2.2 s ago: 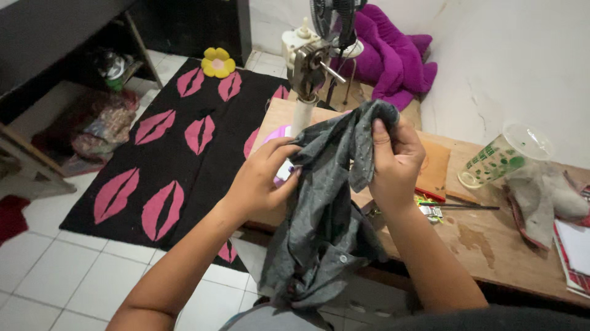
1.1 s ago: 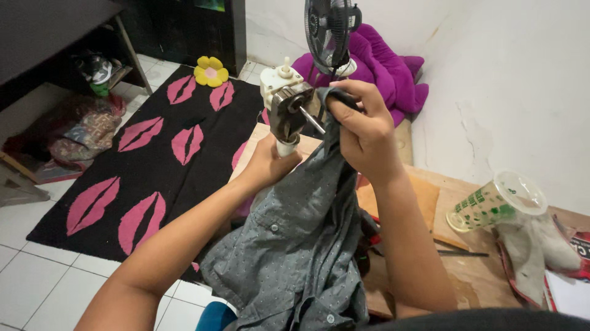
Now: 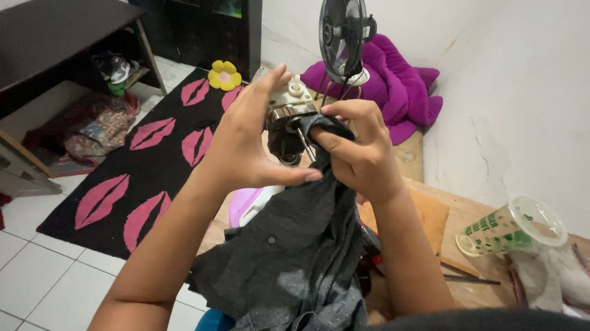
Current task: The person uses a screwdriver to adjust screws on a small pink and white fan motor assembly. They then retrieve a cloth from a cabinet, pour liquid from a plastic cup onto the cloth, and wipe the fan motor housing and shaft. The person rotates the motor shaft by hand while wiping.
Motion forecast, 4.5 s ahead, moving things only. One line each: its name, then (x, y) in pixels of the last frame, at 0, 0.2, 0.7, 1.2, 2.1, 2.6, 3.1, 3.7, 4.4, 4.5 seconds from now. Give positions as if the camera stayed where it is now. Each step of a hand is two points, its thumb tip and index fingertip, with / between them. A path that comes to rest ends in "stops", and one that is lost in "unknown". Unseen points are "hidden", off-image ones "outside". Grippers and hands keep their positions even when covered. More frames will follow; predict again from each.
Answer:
left hand: (315, 174)/(281, 64) (317, 163)/(276, 59) (313, 163)/(277, 61) (311, 163)/(277, 59) (307, 171)/(284, 63) (304, 172)/(283, 48) (304, 172)/(285, 51) (305, 172)/(289, 52) stops
right hand: (329, 136)/(314, 132) (322, 140)/(313, 131) (322, 140)/(315, 133) (322, 141)/(316, 134) (324, 143)/(318, 137) (335, 134)/(320, 110) (328, 135)/(314, 110) (323, 135)/(305, 119) (336, 130)/(317, 112) (339, 126)/(321, 110)

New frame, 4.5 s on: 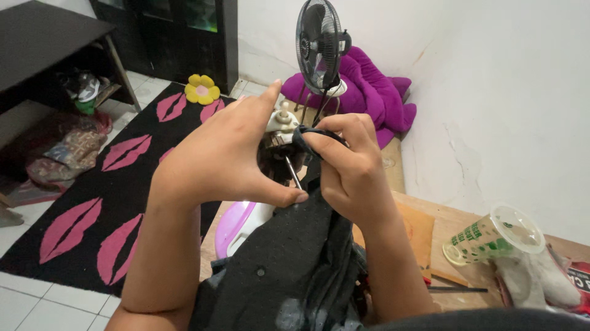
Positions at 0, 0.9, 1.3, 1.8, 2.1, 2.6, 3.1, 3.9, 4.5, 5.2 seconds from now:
gray dotted shirt cloth: (288, 262) (294, 263) (298, 262) (302, 259) (299, 259) (282, 264) (271, 266) (261, 262) (255, 270) (253, 270)
pink and white fan motor assembly: (280, 143) (283, 144) (283, 144) (282, 144) (277, 145) (275, 148) (274, 139) (265, 144) (258, 144) (260, 140)
left hand: (294, 198)/(273, 81) (293, 195)/(275, 82) (294, 195)/(275, 84) (292, 198)/(276, 85) (290, 196)/(274, 83) (291, 193)/(271, 81) (283, 187)/(262, 76) (292, 192)/(237, 74) (295, 190)/(216, 78) (293, 187)/(214, 75)
right hand: (324, 149)/(306, 134) (326, 157)/(309, 136) (321, 158)/(302, 134) (326, 158)/(308, 136) (312, 167)/(294, 146) (309, 163)/(289, 142) (294, 157)/(278, 137) (301, 154)/(284, 129) (279, 165)/(257, 147) (274, 164)/(257, 153)

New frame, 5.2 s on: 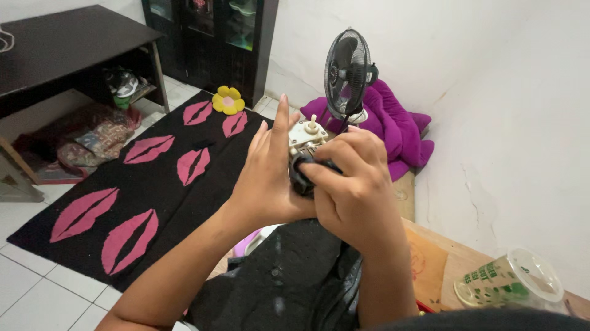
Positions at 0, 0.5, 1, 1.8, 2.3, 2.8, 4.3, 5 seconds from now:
gray dotted shirt cloth: (290, 274) (317, 257) (327, 262) (324, 265) (316, 268) (307, 272) (315, 270) (314, 273)
pink and white fan motor assembly: (308, 156) (313, 157) (324, 163) (317, 162) (313, 155) stops
left hand: (329, 203)/(279, 95) (332, 202)/(286, 97) (316, 203)/(324, 95) (312, 202)/(324, 101) (324, 204)/(306, 103) (326, 200)/(312, 115) stops
right hand: (319, 179)/(307, 167) (416, 155)/(389, 132) (387, 151)/(381, 141) (340, 170)/(339, 153) (336, 174)/(337, 161) (326, 183)/(329, 163) (334, 167)/(339, 153) (332, 173)/(334, 154)

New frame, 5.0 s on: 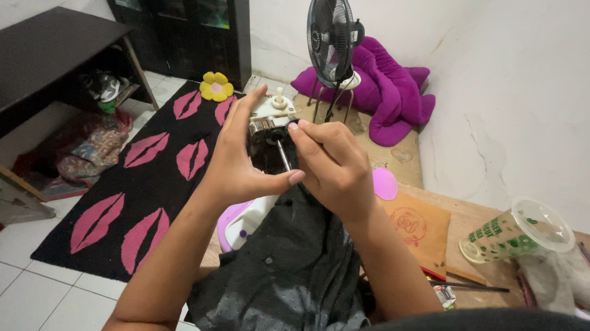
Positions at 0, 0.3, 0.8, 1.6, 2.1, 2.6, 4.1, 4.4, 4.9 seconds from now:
gray dotted shirt cloth: (290, 257) (290, 256) (292, 255) (296, 253) (294, 255) (288, 259) (298, 257) (299, 260) (309, 252)
pink and white fan motor assembly: (273, 131) (273, 129) (273, 130) (274, 131) (275, 130) (273, 135) (275, 134) (279, 134) (283, 138)
left hand: (300, 177)/(263, 86) (298, 175)/(263, 86) (299, 176)/(261, 86) (298, 177)/(262, 84) (300, 179)/(261, 85) (300, 180)/(262, 89) (298, 181)/(266, 89) (301, 183)/(268, 90) (269, 183)/(288, 93)
right hand: (300, 148)/(295, 126) (299, 154)/(294, 133) (303, 137)/(302, 126) (308, 133)/(305, 120) (304, 132)/(300, 120) (295, 133)/(292, 121) (311, 131)/(304, 120) (309, 156)/(301, 142) (331, 140)/(329, 130)

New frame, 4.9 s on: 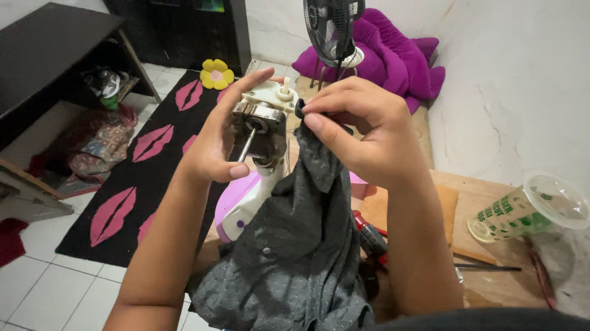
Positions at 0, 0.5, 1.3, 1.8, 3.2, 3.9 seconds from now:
right hand: (314, 120)/(310, 109) (294, 126)/(282, 108) (295, 141)/(290, 129) (292, 128)/(287, 118) (293, 136)/(292, 126) (297, 142)/(293, 132)

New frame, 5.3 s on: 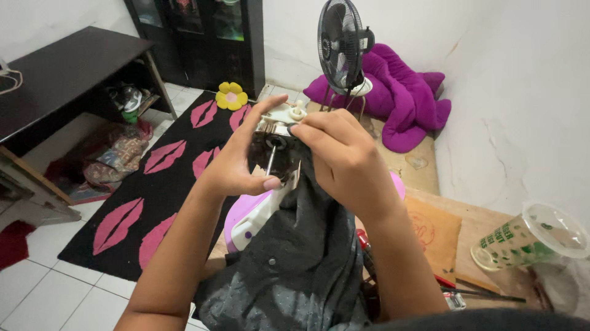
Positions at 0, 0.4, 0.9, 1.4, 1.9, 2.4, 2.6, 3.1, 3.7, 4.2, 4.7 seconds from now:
gray dotted shirt cloth: (297, 250) (292, 253) (279, 259) (267, 257) (226, 251) (163, 241) (156, 241) (162, 247) (148, 253) (121, 246) (174, 265)
pink and white fan motor assembly: (279, 140) (266, 141) (254, 140) (227, 135) (228, 133) (232, 131) (237, 128) (237, 117) (233, 120) (227, 126) (234, 132)
left hand: (277, 185)/(280, 99) (278, 188)/(282, 98) (279, 190)/(281, 97) (307, 189)/(265, 102) (258, 146)/(283, 121) (285, 205)/(309, 176) (288, 204)/(309, 183) (285, 201)/(307, 176) (283, 181)/(314, 160) (264, 132)/(312, 105) (268, 134)/(315, 111)
right hand: (312, 142)/(298, 126) (325, 142)/(313, 133) (314, 151)/(299, 139) (328, 143)/(320, 127) (333, 186)/(329, 161) (253, 160)/(240, 126) (240, 160)/(230, 119) (223, 177)/(234, 139) (206, 180)/(214, 156) (144, 245)/(154, 199) (232, 256)/(231, 228)

